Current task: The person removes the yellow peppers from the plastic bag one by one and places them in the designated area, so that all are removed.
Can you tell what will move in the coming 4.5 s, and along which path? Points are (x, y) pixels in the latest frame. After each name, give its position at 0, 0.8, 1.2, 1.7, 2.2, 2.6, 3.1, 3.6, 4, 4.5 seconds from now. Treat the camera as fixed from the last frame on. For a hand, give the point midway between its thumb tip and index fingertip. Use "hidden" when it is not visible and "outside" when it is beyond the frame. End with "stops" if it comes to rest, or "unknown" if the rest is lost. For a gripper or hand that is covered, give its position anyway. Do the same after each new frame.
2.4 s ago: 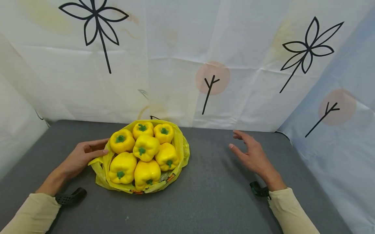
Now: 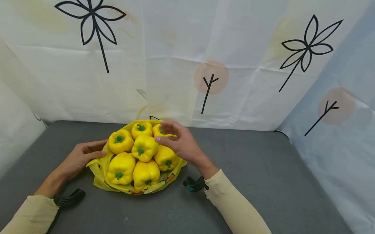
yellow bell pepper: (145, 148) (145, 148) (144, 149) (143, 150) (141, 151) (141, 150) (143, 151) (142, 151) (142, 149) (155, 138)
right hand: (157, 132) (149, 141) (148, 143) (146, 145) (145, 146) (145, 146) (146, 148) (144, 148) (145, 147) (157, 136)

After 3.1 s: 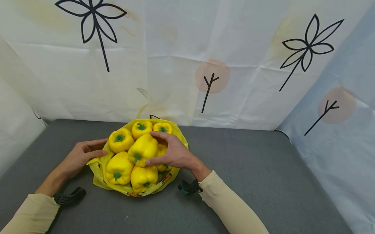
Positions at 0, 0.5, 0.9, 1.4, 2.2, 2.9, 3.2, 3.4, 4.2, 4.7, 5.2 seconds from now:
yellow bell pepper: (143, 150) (142, 150) (143, 148) (156, 137) (190, 126) (202, 132) stops
right hand: (147, 147) (144, 147) (146, 146) (158, 135) (192, 124) (204, 129) stops

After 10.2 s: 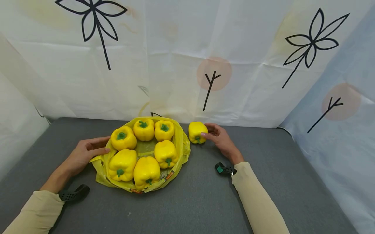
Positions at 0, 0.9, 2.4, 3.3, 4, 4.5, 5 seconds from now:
yellow bell pepper: (166, 154) (166, 154) (166, 153) (167, 153) (167, 154) (168, 152) (174, 141)
right hand: (203, 129) (203, 120) (168, 146) (167, 148) (167, 151) (167, 150) (175, 138)

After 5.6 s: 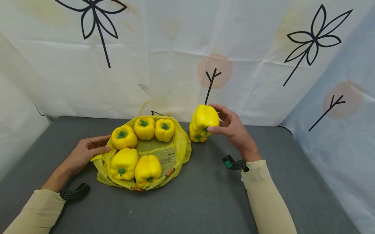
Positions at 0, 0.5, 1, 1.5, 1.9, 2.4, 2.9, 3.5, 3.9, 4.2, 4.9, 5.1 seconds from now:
yellow bell pepper: (206, 120) (222, 120) (222, 130) (218, 132) stops
right hand: (208, 117) (225, 115) (223, 124) (220, 127) (218, 126) (218, 126) (219, 126) (223, 122) (225, 119) (224, 116) (209, 116) (201, 119)

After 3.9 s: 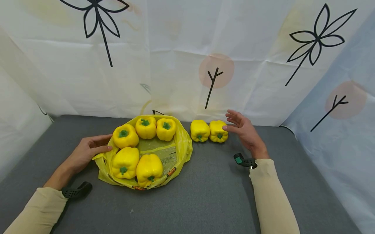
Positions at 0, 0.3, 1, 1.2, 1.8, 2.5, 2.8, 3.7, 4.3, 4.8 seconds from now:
right hand: (226, 119) (225, 116) (210, 115) (203, 119) (177, 135) (155, 155) (152, 159) (150, 163) stops

